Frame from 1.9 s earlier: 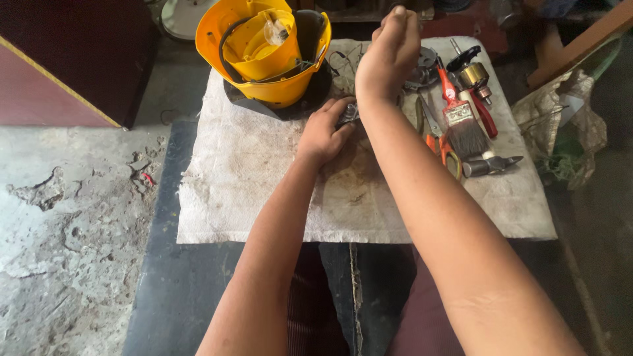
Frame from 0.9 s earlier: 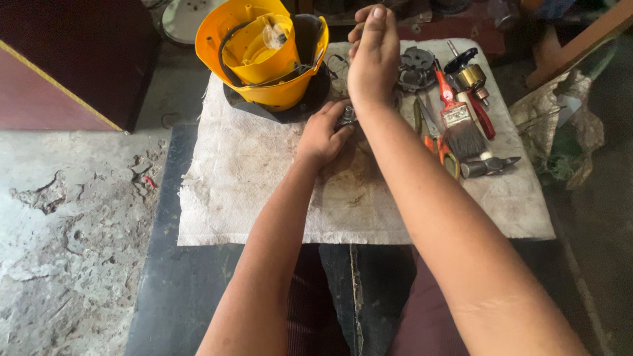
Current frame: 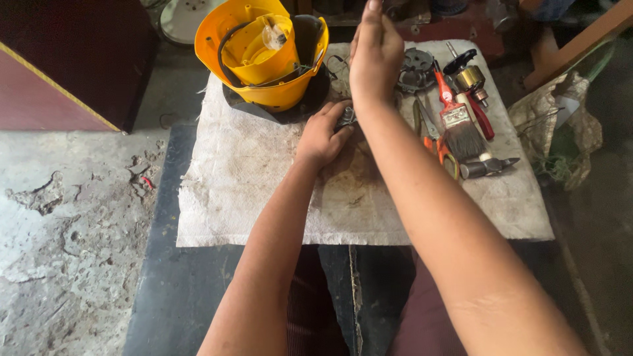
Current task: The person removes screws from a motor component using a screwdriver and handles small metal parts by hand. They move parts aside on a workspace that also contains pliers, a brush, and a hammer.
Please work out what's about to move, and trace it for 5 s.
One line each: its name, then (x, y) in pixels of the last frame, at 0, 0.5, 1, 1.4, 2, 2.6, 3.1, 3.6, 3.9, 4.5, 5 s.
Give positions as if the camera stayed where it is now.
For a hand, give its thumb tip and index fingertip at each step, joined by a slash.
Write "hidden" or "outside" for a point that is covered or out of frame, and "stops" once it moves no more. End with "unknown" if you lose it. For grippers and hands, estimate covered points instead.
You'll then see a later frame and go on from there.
green-handled screwdriver: hidden hidden (356, 91) (356, 90) (356, 89) (355, 102) (361, 85) (358, 75) (359, 78) (360, 83) (354, 94)
right hand: (376, 5)/(361, 44) (391, 14)/(378, 48) (366, 22)/(364, 48) (390, 24)/(369, 43) (356, 18)/(365, 53) (375, 4)/(370, 36) (365, 17)/(374, 50) (347, 19)/(365, 40) (345, 54)/(376, 72) (358, 72)/(369, 60) (342, 70)/(344, 60)

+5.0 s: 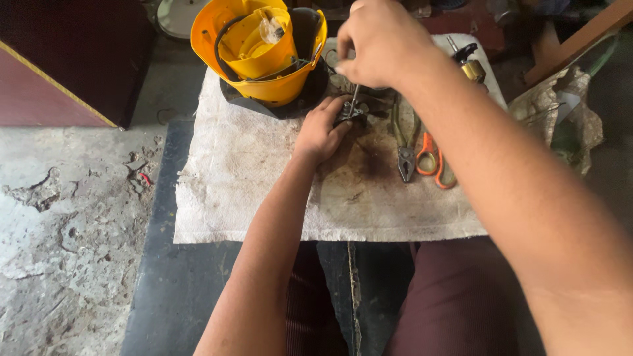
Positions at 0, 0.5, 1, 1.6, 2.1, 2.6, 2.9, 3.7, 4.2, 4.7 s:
green-handled screwdriver: (356, 91) (357, 87) (359, 83) (361, 81) (363, 79) (360, 83) (364, 73) (366, 68) stops
right hand: (343, 67)/(346, 56) (375, 7)/(365, 44) (355, 11)/(365, 45) (360, 16)/(356, 49) outside/(369, 25) (354, 16)/(368, 48) (385, 11)/(375, 17) (394, 19)/(374, 17) (396, 17)/(386, 13) (401, 16)/(375, 16)

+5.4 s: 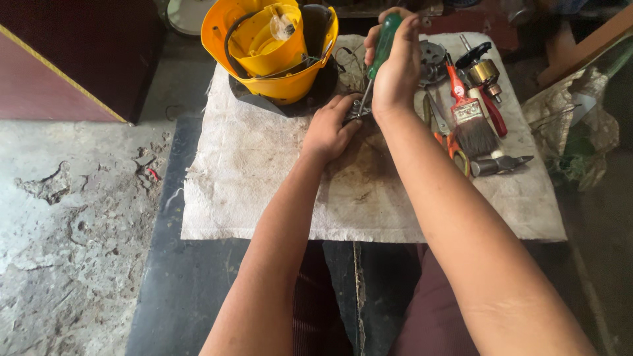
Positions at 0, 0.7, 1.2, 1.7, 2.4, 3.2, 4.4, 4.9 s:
green-handled screwdriver: (375, 67) (380, 67) (378, 67) (377, 67) (370, 90) (375, 74) (372, 96) (404, 87)
right hand: (419, 18)/(386, 19) (418, 21)/(401, 11) (409, 19)/(398, 12) (422, 17)/(382, 31) (377, 38)/(387, 63) (384, 69)/(374, 53) (377, 85)/(382, 81) (422, 87)/(410, 81)

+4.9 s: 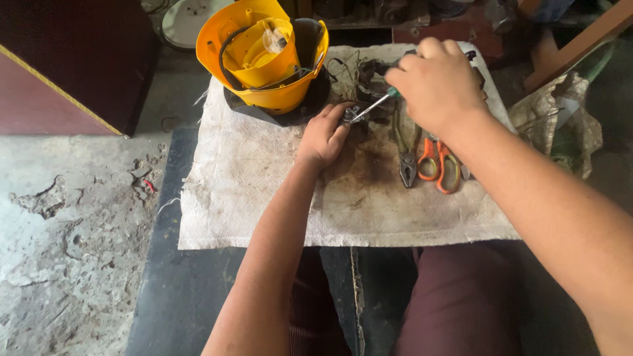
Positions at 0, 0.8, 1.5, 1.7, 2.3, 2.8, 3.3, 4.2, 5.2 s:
green-handled screwdriver: (393, 92) (418, 132) stops
right hand: (411, 91)/(399, 86) (352, 122)/(362, 118) (353, 122)/(359, 118) (348, 120)/(357, 120) (353, 120)/(362, 121) (356, 118)/(359, 114) (353, 125)/(358, 121) (352, 122)/(359, 116) (367, 113)/(368, 108)

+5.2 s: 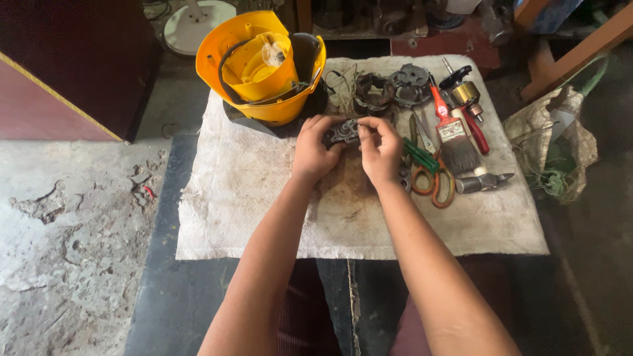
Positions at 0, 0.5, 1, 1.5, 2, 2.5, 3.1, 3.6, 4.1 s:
green-handled screwdriver: (409, 148) (409, 148) (409, 148) (409, 148) (409, 148) (409, 148) (409, 148) (400, 137) (387, 146)
left hand: (340, 147)/(341, 121) (339, 134)/(333, 115) (339, 132)/(330, 119) (338, 146)/(340, 122) (341, 144)/(338, 118) stops
right hand: (360, 127)/(360, 122) (369, 123)/(368, 120) (371, 123)/(370, 122) (357, 131)/(361, 128) (352, 141)/(355, 137) (349, 145)/(353, 141) (352, 151)/(352, 144) (398, 141)/(398, 131) (379, 140)/(380, 133)

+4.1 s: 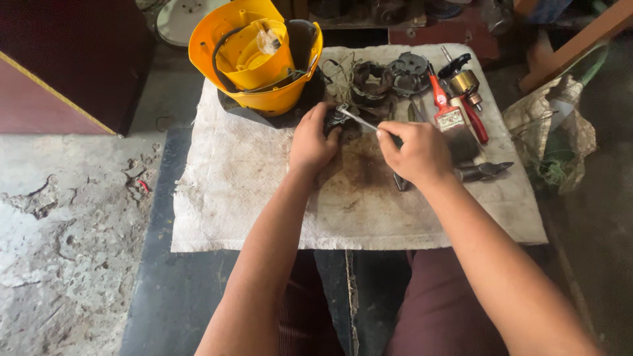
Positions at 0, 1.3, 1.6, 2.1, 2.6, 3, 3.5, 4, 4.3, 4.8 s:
green-handled screwdriver: (388, 135) (391, 142) (391, 141) (385, 146) (379, 147) (378, 148) (373, 149) (414, 136) (427, 153) (427, 153)
right hand: (380, 130)/(380, 123) (385, 141)/(386, 137) (385, 141)/(386, 137) (379, 143)/(381, 142) (373, 145)/(374, 145) (372, 147)/(375, 148) (369, 147)/(369, 149) (414, 138)/(414, 123) (356, 141)/(358, 131) (363, 127)/(362, 125)

